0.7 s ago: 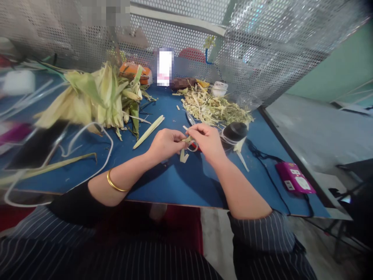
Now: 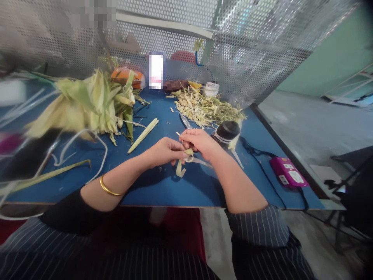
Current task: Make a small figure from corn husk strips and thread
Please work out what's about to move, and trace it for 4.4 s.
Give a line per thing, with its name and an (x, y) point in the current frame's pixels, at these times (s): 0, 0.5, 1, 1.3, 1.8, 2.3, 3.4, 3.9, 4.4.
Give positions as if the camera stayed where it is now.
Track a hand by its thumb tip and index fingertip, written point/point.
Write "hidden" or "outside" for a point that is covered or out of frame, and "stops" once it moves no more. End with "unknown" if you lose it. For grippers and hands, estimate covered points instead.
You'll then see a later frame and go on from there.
knotted pale corn husk strips: (188, 152) (187, 151) (184, 144) (175, 133) (177, 132) (170, 126) (168, 126) (168, 128) (173, 133)
left hand: (190, 157)/(186, 163) (189, 156)/(192, 162) (188, 145)/(190, 149) (180, 133)/(181, 138) (180, 136)/(179, 139) (176, 131)/(178, 127) (174, 128)/(173, 128) (172, 126)/(170, 130) (177, 130)/(175, 133)
right hand: (180, 137)/(182, 142) (189, 125)/(188, 130) (187, 124)/(185, 126) (184, 129)/(181, 125) (187, 125)/(184, 128) (169, 140)/(170, 144) (176, 132)/(178, 136) (181, 134)/(181, 143) (182, 128)/(180, 133)

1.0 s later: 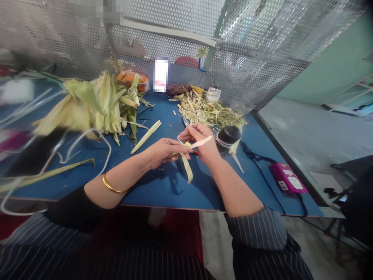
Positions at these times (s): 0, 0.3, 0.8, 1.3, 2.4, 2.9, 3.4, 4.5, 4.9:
knotted pale corn husk strips: (187, 146) (178, 135) (180, 135) (174, 128) (172, 128) (172, 130) (176, 135) (182, 145) (183, 142)
left hand: (190, 147)/(192, 152) (183, 136)/(184, 140) (183, 139)/(182, 141) (179, 133)/(182, 130) (177, 131)/(176, 131) (176, 128)/(173, 132) (180, 133)/(178, 136) (187, 145)/(182, 150) (184, 139)/(185, 144)
right hand: (190, 127)/(188, 129) (187, 132)/(184, 128) (190, 128)/(187, 131) (172, 142)/(173, 146) (180, 134)/(181, 138) (184, 137)/(184, 145) (185, 131)/(183, 135) (186, 133)/(190, 140) (193, 125)/(196, 139)

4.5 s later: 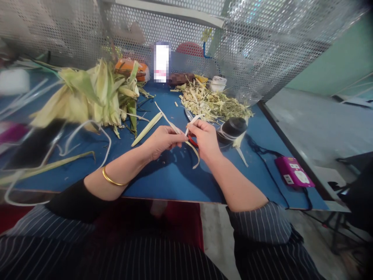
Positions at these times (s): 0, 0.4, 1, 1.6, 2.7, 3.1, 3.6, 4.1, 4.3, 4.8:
knotted pale corn husk strips: (184, 137) (185, 134) (187, 143) (181, 123) (176, 121) (176, 125) (175, 124) (178, 125) (180, 131) (181, 128)
left hand: (190, 137)/(184, 142) (186, 131)/(187, 136) (192, 141)/(189, 147) (184, 127)/(185, 126) (180, 124)/(178, 122) (180, 124)/(178, 122) (176, 118)/(176, 124) (180, 119)/(179, 128) (185, 128)/(180, 133) (182, 126)/(182, 130)
right hand: (188, 124)/(192, 132) (196, 116)/(199, 131) (185, 124)/(187, 129) (201, 118)/(196, 123) (184, 126)/(186, 125) (182, 131)/(183, 140) (185, 130)/(184, 136) (183, 127)/(179, 127) (185, 125)/(185, 127) (189, 120)/(186, 126)

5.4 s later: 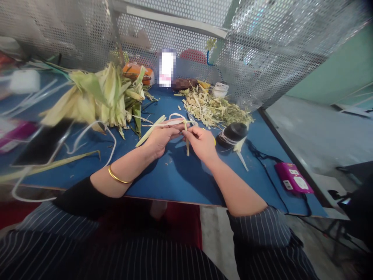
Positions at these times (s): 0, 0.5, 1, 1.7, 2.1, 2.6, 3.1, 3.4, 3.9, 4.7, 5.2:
knotted pale corn husk strips: (185, 124) (192, 116) (182, 124) (192, 133) (192, 136) (186, 139) (175, 126) (172, 124) (181, 127) (184, 129) (176, 123)
left hand: (182, 132)/(185, 120) (176, 124)/(180, 116) (184, 123)/(184, 126) (180, 118)/(178, 119) (194, 139)/(191, 141) (193, 140)/(190, 148) (178, 121)/(180, 124) (175, 119)/(179, 120) (184, 123)/(188, 127) (184, 131)/(191, 127) (181, 124)/(182, 120)
right hand: (185, 131)/(185, 137) (197, 125)/(193, 128) (187, 132)/(183, 133) (200, 121)/(196, 124) (195, 123)/(190, 127) (194, 126)/(193, 128) (180, 143)/(177, 143) (178, 143)/(174, 140) (191, 129)/(189, 130) (191, 127)/(190, 130) (185, 137)/(182, 133)

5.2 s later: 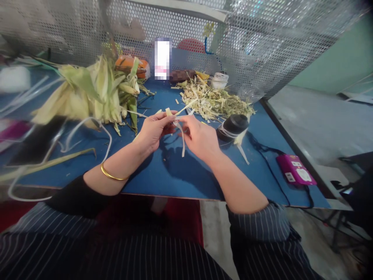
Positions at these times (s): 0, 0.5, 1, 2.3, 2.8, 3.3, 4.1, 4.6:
knotted pale corn husk strips: (171, 117) (184, 124) (174, 118) (178, 120) (179, 124) (185, 130) (190, 139) (181, 127)
left hand: (177, 117)/(178, 114) (186, 126)/(186, 128) (179, 121)/(176, 121) (180, 122)/(181, 124) (182, 126)/(183, 126) unknown
right hand: (181, 131)/(178, 127) (189, 120)/(188, 125) (189, 119)/(190, 119) (188, 120)/(188, 124) (184, 124)/(187, 122) (185, 120)/(184, 128) (190, 117)/(194, 124) (185, 122)/(184, 128)

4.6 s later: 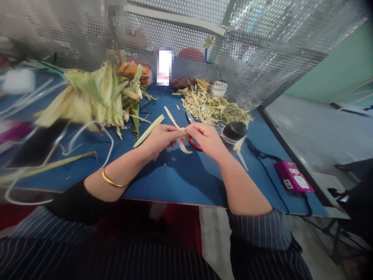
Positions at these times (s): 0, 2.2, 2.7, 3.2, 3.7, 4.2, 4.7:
knotted pale corn husk strips: (182, 133) (182, 136) (180, 132) (183, 137) (177, 126) stops
left hand: (188, 134)/(185, 142) (185, 134)/(186, 141) (182, 130)/(185, 134) (184, 134)/(182, 139) (181, 125)/(181, 129) (184, 126)/(183, 129) (182, 123)/(179, 123)

